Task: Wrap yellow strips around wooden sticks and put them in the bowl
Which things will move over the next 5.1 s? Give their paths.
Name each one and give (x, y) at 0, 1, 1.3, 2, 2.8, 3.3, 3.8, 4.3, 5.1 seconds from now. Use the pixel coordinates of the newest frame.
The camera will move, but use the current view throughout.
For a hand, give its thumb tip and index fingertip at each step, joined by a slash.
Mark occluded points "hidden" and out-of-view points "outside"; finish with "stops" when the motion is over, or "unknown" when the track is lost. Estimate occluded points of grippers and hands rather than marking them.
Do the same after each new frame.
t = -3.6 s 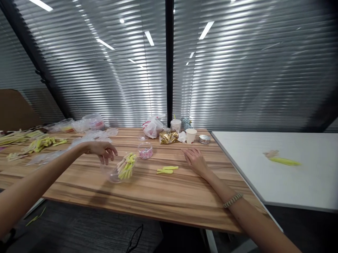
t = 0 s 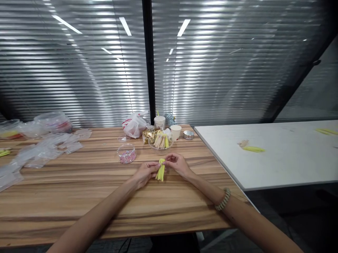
bunch of yellow strips: (161, 169) (163, 169) (161, 166) (161, 164) (161, 164) (160, 163) (160, 163) (161, 162) (165, 159)
left hand: (163, 167)/(164, 167) (162, 167)/(161, 161) (161, 163)/(159, 161) (161, 161)/(160, 164) (130, 145)/(128, 149) (131, 147)/(126, 155) (130, 148)/(126, 155) (131, 147)/(131, 147) (161, 164)/(159, 162)
right hand: (163, 164)/(165, 160) (162, 163)/(159, 164) (162, 163)/(158, 160) (163, 166)/(160, 169) (166, 165)/(161, 164) (167, 166)/(161, 164) (167, 166)/(161, 164) (167, 165)/(162, 164) (162, 163)/(160, 160)

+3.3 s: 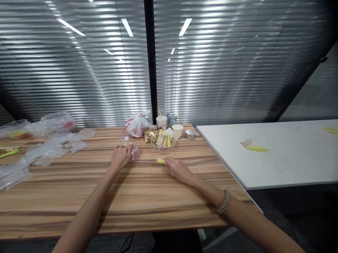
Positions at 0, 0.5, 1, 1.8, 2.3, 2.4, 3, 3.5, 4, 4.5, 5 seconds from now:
bunch of yellow strips: (162, 161) (162, 161) (163, 160) (167, 157) (167, 158) (169, 156) (167, 159) (164, 160) (161, 162) (161, 162) (165, 157)
small pink rubber band: hidden hidden hidden (159, 160) (162, 164) (163, 164) (164, 170) (160, 163) (161, 164) (162, 165) hidden
left hand: (133, 146)/(129, 153) (132, 146)/(129, 153) (134, 145)/(133, 145) (163, 162)/(161, 160) (166, 166)/(163, 161) (166, 165)/(163, 161) (167, 168)/(167, 170) (164, 163)/(163, 158) (164, 164)/(163, 160) (164, 166)/(162, 170) (164, 163)/(166, 165)

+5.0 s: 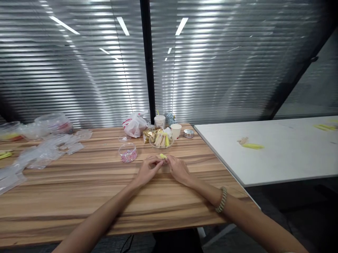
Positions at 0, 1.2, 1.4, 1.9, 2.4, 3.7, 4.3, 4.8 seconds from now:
bunch of yellow strips: (163, 157) (161, 163) (160, 163) (161, 162) (162, 155) (170, 134) (167, 141) (167, 141)
left hand: (163, 163)/(165, 164) (161, 161)/(159, 162) (161, 159)/(158, 162) (159, 161)/(161, 164) (159, 159)/(157, 153) (159, 157)/(160, 155) stops
right hand: (167, 161)/(167, 162) (167, 163)/(165, 162) (166, 163)/(164, 162) (165, 165)/(163, 164) (165, 159)/(162, 159) (171, 134)/(173, 127) (171, 137)/(170, 136) (179, 132)/(177, 128)

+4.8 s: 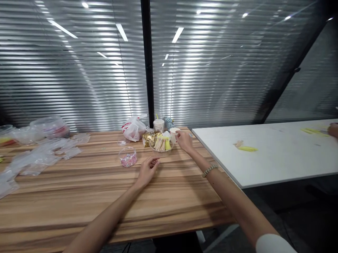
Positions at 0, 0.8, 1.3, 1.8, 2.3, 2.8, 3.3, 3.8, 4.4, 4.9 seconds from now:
bunch of yellow strips: (247, 148) (239, 146) (236, 145) (196, 151) (150, 179) (153, 182) (155, 183) (158, 181) stops
bunch of wooden sticks: (238, 143) hidden hidden hidden hidden (152, 175) (155, 173) stops
left hand: (160, 162)/(160, 159) (158, 162)/(159, 158) (158, 161)/(160, 159) (132, 148)/(130, 158) (136, 152)/(133, 162) (134, 150)/(131, 160) (128, 153)/(129, 152) (126, 151)/(128, 147) (126, 152)/(128, 152) (129, 150)/(130, 149)
right hand: (178, 136)/(176, 132) (241, 147)/(236, 141) (238, 147)/(235, 147) (202, 151)/(196, 151) (155, 179)/(150, 173) (156, 183)/(153, 176) (158, 180)/(155, 177) (157, 180)/(155, 178) (157, 179)/(154, 177) (159, 173)/(155, 169)

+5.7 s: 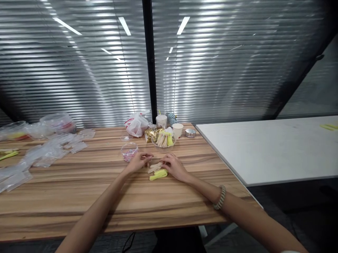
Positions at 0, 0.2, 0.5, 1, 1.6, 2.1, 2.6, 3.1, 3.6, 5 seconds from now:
bunch of wooden sticks: (155, 168) (155, 168) (156, 168) (156, 170) (159, 164) (159, 166) (158, 164) (157, 163) (159, 160) (160, 163)
left hand: (154, 158)/(154, 158) (154, 159)/(155, 159) (154, 165)/(156, 163) (154, 168)/(155, 168) (154, 169)/(153, 167) (157, 174)/(156, 165) (158, 167)/(158, 164) (161, 165)/(161, 162) (162, 163)/(161, 158) (159, 163)/(159, 161)
right hand: (162, 166)/(159, 163) (161, 166)/(160, 165) (163, 163)/(158, 160) (160, 168)/(158, 168) (165, 160)/(164, 161) (164, 163)/(163, 164) (164, 164)/(159, 163) (161, 168)/(160, 166) (162, 165)/(160, 163) (162, 165)/(156, 164)

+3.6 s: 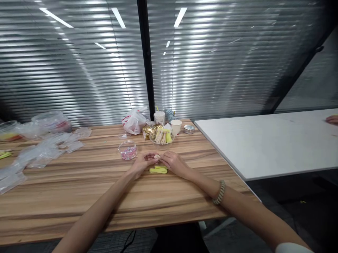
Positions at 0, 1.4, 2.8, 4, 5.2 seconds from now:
right hand: (161, 162)/(158, 160) (160, 162)/(154, 162) (160, 162)/(157, 156) (162, 157)/(163, 156) (165, 158)/(158, 148)

